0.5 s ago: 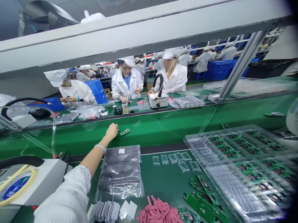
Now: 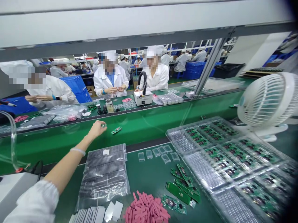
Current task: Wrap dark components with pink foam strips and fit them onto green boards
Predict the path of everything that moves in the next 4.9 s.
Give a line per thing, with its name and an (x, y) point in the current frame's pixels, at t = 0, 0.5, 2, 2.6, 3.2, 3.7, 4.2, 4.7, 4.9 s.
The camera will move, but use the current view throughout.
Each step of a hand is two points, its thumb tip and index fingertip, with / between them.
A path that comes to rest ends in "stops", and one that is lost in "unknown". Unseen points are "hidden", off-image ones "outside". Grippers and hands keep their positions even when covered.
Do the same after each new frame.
small clear plastic frame: (103, 125) (136, 156) (139, 157) stops
left hand: (108, 128)/(106, 125) (138, 160)/(136, 156) outside outside outside outside outside outside outside

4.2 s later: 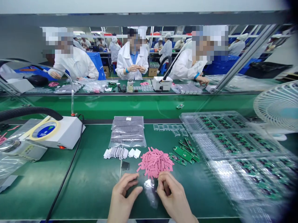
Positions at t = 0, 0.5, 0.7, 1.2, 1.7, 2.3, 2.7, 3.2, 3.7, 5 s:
small clear plastic frame: (156, 127) (156, 127) (156, 127) (156, 127) (156, 127) (156, 127) (161, 126) (156, 129) (148, 180) (136, 182)
dark rectangular component: (139, 180) (143, 185) (148, 189) (154, 192) (153, 196) (164, 192) (167, 192) (169, 191) (161, 184) (134, 183)
left hand: (141, 186)/(140, 176) (145, 190)/(141, 178) (151, 193)/(142, 178) (149, 189)/(147, 190) (150, 187)/(146, 194) (149, 186)/(149, 188) (155, 131)/(164, 126) (158, 133)/(160, 128) (149, 176)/(151, 168) (133, 178)/(137, 174)
right hand: (160, 182)/(159, 187) (153, 197)/(149, 190) (151, 199)/(146, 186) (152, 200)/(149, 187) (151, 203)/(149, 189) (162, 196)/(160, 186) (163, 196)/(161, 185) (166, 194)/(163, 183) (159, 190)/(157, 178) (164, 163)/(165, 168)

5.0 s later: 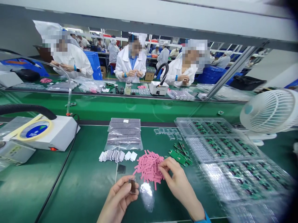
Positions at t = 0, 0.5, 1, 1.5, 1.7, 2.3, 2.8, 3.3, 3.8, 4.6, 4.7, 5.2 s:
small clear plastic frame: (132, 186) (140, 191) (141, 190) (141, 191) (141, 191) (126, 183) (127, 183) (136, 189) (136, 193) (128, 186) (130, 187) (149, 194)
dark rectangular component: (132, 186) (140, 191) (141, 190) (142, 192) (141, 192) (126, 183) (127, 183) (136, 190) (137, 194) (129, 187) (130, 187) (150, 194)
pink foam strip: (159, 167) (154, 184) (154, 183) (142, 183) (140, 182) (126, 176) (127, 177) (135, 183) (135, 186) (128, 181) (129, 181) (149, 187)
small white plate: (134, 157) (134, 157) (134, 157) (134, 157) (134, 157) (133, 156) (140, 172) (142, 184) (143, 191) (137, 184) (139, 185) (163, 190)
left hand: (131, 182)/(134, 177) (140, 186)/(142, 181) (140, 186)/(143, 181) (140, 187)/(145, 185) (140, 187)/(144, 184) (125, 181)/(129, 177) (127, 180)/(133, 181) (135, 186)/(140, 184) (133, 188)/(138, 189) (129, 183)/(134, 184) (129, 184)/(135, 184) (146, 191)/(155, 192)
right hand: (161, 166)/(161, 171) (157, 184)/(158, 190) (159, 185)/(159, 190) (147, 184)/(147, 191) (145, 182)/(146, 190) (135, 161)/(134, 159) (142, 177)/(140, 176) (147, 190)/(146, 196) (156, 184)/(154, 189) (151, 208)/(143, 198) (154, 210)/(147, 202) (169, 199)/(159, 182)

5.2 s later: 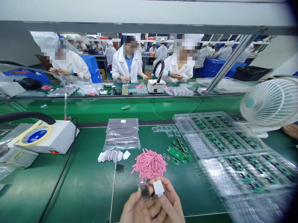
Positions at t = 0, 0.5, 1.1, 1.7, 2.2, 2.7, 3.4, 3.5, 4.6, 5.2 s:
small clear plastic frame: (145, 191) (148, 193) (147, 191) (144, 190) (144, 189) (144, 177) (140, 175) (142, 175) hidden hidden
small white plate: (159, 188) (152, 194) (149, 191) (146, 189) (147, 189) (146, 178) (141, 175) (143, 175) hidden hidden
small green circuit board: (171, 159) (171, 159) (171, 159) (171, 159) (171, 159) (173, 162) (168, 164) (154, 177) (142, 181) (141, 181)
left hand: (141, 189)/(150, 190) (148, 192)/(150, 183) (145, 191)/(147, 183) (144, 191)/(147, 186) (146, 190)/(149, 184) (144, 175)/(146, 171) (139, 174)/(141, 167) (140, 175)/(142, 166) (139, 179)/(140, 170) (140, 181)/(135, 169)
right hand: (163, 195)/(155, 179) (154, 202)/(150, 187) (156, 196)/(151, 196) (155, 199)/(146, 195) (154, 198)/(146, 195) (173, 161)/(172, 160) (166, 169)/(170, 178) (157, 179)/(159, 190) (149, 183)/(149, 197) (145, 184)/(145, 192)

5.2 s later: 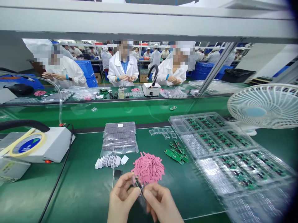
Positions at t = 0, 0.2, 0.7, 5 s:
pink foam strip: hidden (138, 185) (140, 196) hidden
small green circuit board: (139, 185) (142, 188) (141, 194) hidden
left hand: (139, 186)/(133, 174) (142, 192)/(138, 178) (138, 198)/(141, 195) (120, 176)/(119, 182)
right hand: (143, 188)/(144, 197) (144, 193)/(145, 191) (147, 199)/(146, 199) (141, 190)/(139, 193)

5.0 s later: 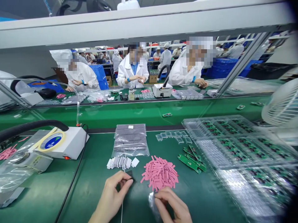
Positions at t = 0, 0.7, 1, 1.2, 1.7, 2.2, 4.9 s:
dark rectangular component: (131, 178) (149, 188) (151, 189) (152, 189) (152, 193) (145, 194) hidden
left hand: (132, 180)/(131, 185) (149, 195)/(153, 185) (151, 195)/(154, 185) (152, 196)/(155, 186) (154, 199)/(156, 188) (147, 201)/(142, 188) (135, 118)/(134, 116)
right hand: (154, 198)/(152, 200) (155, 196)/(151, 199) (157, 197)/(152, 199) (158, 196)/(153, 199) (160, 199)/(157, 206) (167, 211)/(159, 211) unknown

